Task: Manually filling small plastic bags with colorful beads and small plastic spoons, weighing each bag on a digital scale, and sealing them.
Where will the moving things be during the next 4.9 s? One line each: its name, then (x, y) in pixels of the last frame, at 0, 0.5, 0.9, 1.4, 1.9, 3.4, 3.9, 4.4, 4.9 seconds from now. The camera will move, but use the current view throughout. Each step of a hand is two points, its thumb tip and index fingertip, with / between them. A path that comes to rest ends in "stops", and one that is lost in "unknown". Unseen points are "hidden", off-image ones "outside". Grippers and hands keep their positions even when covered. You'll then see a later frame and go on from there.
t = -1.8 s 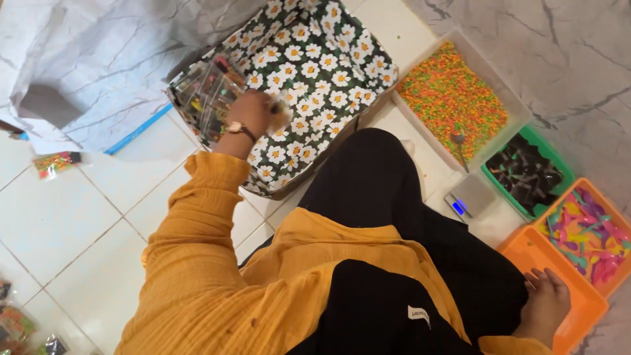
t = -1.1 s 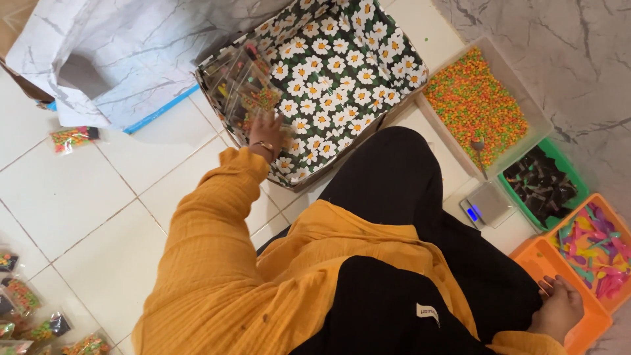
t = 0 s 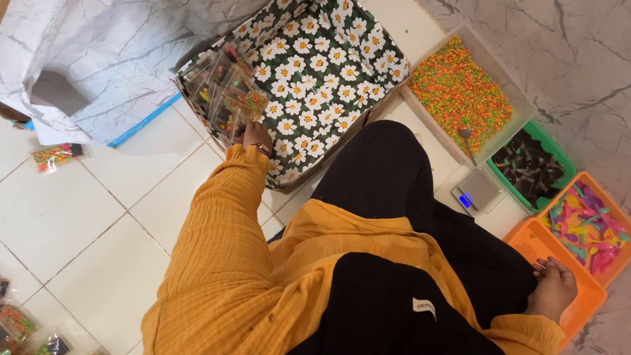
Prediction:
clear bag filled with colorful beads: (240, 129) (237, 128) (237, 127) (236, 129) (239, 131) hidden hidden (263, 138) (263, 138)
small clear plastic bag: hidden hidden hidden hidden hidden (537, 307) (542, 306) (593, 268) (501, 235)
left hand: (264, 142)/(259, 136) (265, 142)/(267, 132) (262, 145)/(259, 135) (261, 142)/(257, 134) (267, 145)/(267, 136) (399, 133)/(397, 133) (401, 133)/(398, 133) (416, 151)/(418, 147) (498, 181)/(518, 188)
right hand: (554, 265)/(552, 259) (556, 261)/(553, 255) (554, 262)/(553, 257) (554, 263)/(553, 258) (556, 263)/(554, 258) (521, 305)/(536, 312) (546, 318)/(546, 315) (585, 296)/(581, 293) (524, 273)/(524, 264)

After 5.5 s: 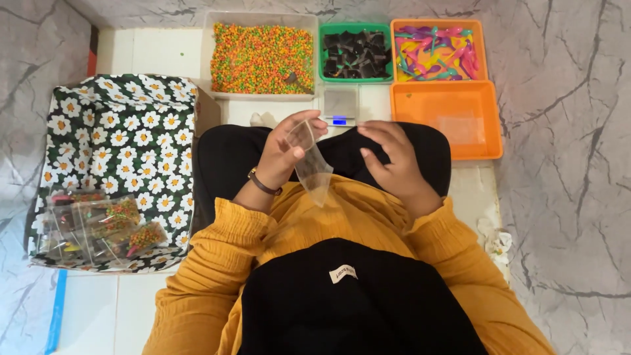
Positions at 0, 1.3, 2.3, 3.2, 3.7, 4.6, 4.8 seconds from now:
small clear plastic bag: (311, 166) (318, 155) (315, 145) (289, 99) (303, 91) (301, 90) (298, 89)
small pink plastic spoon: hidden hidden hidden hidden (423, 56) (297, 88) (297, 95)
left hand: (303, 152)/(316, 110) (299, 167)/(337, 162) (331, 157)/(345, 134) (306, 113)/(289, 89) (319, 111)/(301, 71) stops
right hand: (361, 148)/(358, 128) (343, 130)/(349, 142) (333, 133)/(329, 136) (421, 87)/(421, 87) (419, 56)/(416, 51) (300, 105)/(297, 95) (297, 98)/(299, 91)

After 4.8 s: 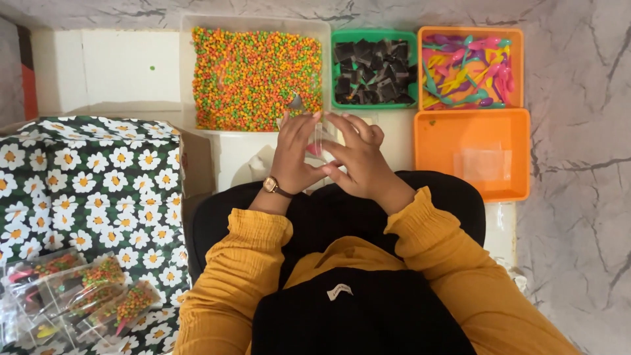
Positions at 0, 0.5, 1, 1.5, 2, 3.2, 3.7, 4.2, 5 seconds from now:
small clear plastic bag: (317, 146) (305, 133) (263, 105) (294, 102) (290, 95) (270, 91) (269, 93) (269, 92) (284, 100)
small pink plastic spoon: (314, 149) (296, 134) (263, 115) (290, 107) (283, 95) (266, 91) (265, 93) (268, 94) (281, 102)
metal spoon: (299, 106) (306, 111) (312, 116) (289, 59) (248, 55) (243, 84) (304, 89) (327, 93) (327, 89)
left hand: (345, 164)/(321, 112) (333, 141)/(299, 99) (296, 106)/(248, 71) (324, 118)/(285, 66) (317, 105)/(277, 61) (298, 97)/(246, 62) (299, 99)/(245, 64) (298, 99)/(250, 64) (306, 109)/(270, 75)
right hand: (320, 169)/(318, 146) (334, 151)/(319, 123) (320, 131)/(326, 128) (314, 80)/(312, 68) (269, 65)/(264, 59) (267, 77)/(253, 75) (319, 94)/(310, 92) (348, 89)/(348, 86) (347, 87)/(343, 85)

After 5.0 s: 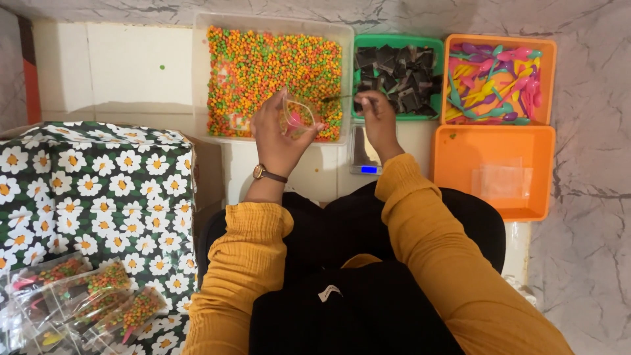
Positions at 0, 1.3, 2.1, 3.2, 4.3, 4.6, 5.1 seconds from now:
small clear plastic bag: (298, 118) (310, 123) (301, 120) (309, 123) (290, 114) (296, 116) (304, 122)
metal spoon: (341, 97) (339, 115) (341, 125) (340, 118) (336, 128) (345, 123) (348, 109)
left hand: (321, 128)/(285, 90) (323, 137)/(301, 103) (324, 128)/(291, 89) (322, 137)/(296, 102) (313, 120)/(278, 91) (318, 124)/(281, 92) (319, 137)/(296, 100)
right hand: (364, 99)/(360, 95) (365, 105)/(365, 100) (365, 126)/(358, 122) (371, 115)/(365, 112) (351, 118)/(343, 119) (369, 116)/(365, 115) (391, 98)/(382, 100)

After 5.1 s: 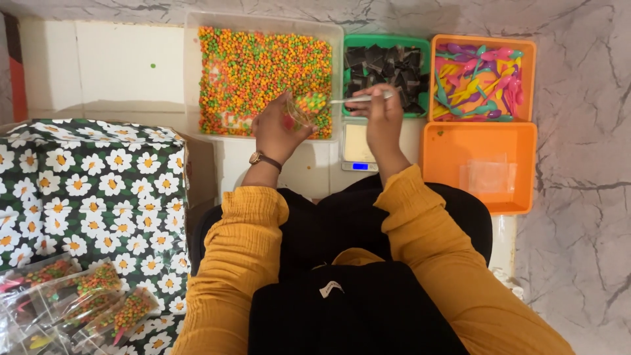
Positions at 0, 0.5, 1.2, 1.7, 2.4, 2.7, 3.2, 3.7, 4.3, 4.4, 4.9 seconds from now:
small clear plastic bag: (298, 114) (286, 109) (286, 114) (300, 118) (290, 121) (290, 135) (304, 146) (327, 146) (349, 153) (369, 140) (377, 137)
small pink plastic spoon: (289, 122) hidden hidden hidden hidden hidden hidden (337, 137) (362, 149) (383, 138) (390, 137)
metal spoon: (341, 101) (345, 86) (333, 131) (353, 101) (351, 89) (329, 120) hidden hidden (332, 138) stops
left hand: (313, 129)/(289, 93) (301, 103)/(280, 84) (296, 107)/(285, 91) (318, 129)/(292, 98) (290, 103)/(287, 88) (280, 111)/(302, 95) (309, 128)/(324, 107) (331, 160)/(326, 144) (322, 158)/(322, 133) (307, 136)/(303, 127) (297, 147)/(286, 134)
right hand: (383, 89)/(374, 91) (375, 97)/(365, 89) (363, 127)/(355, 125) (395, 99)/(386, 99) (399, 96)/(386, 93) (352, 129)/(347, 125) (332, 138)/(335, 113) (337, 124)/(337, 121) (367, 138)/(371, 131) (391, 131)/(394, 124) (403, 132)/(403, 129)

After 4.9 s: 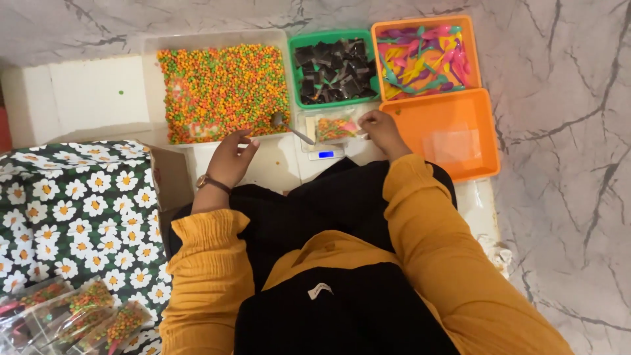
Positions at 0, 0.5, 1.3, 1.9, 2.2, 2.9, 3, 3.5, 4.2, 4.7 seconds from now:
small clear plastic bag: (336, 128) (328, 124) (328, 124) (326, 111) (302, 132) (297, 118) (297, 118) (295, 116) (308, 140) (328, 176)
small pink plastic spoon: (349, 127) (339, 123) (339, 123) (331, 111) (300, 129) (297, 120) (297, 120) (296, 118) (304, 140) hidden
small dark sachet: hidden hidden hidden hidden hidden hidden hidden (360, 55) (319, 127) (322, 173)
left hand: (259, 143)/(249, 136) (247, 150)/(243, 143) (255, 151)/(252, 145) (313, 165)/(289, 113) (316, 145)/(295, 104) (313, 133)/(293, 100) (312, 132)/(293, 96) (310, 131)/(291, 96) (322, 157)/(303, 117) (343, 190)/(326, 146)
right hand: (361, 122)/(361, 120) (363, 114)/(364, 111) (352, 121)/(355, 119) (337, 121)/(339, 124) (305, 135)/(304, 133) (347, 68)/(352, 60) (348, 66)/(352, 59) (360, 44)/(373, 35) (326, 127)/(328, 118) (327, 167)/(324, 161)

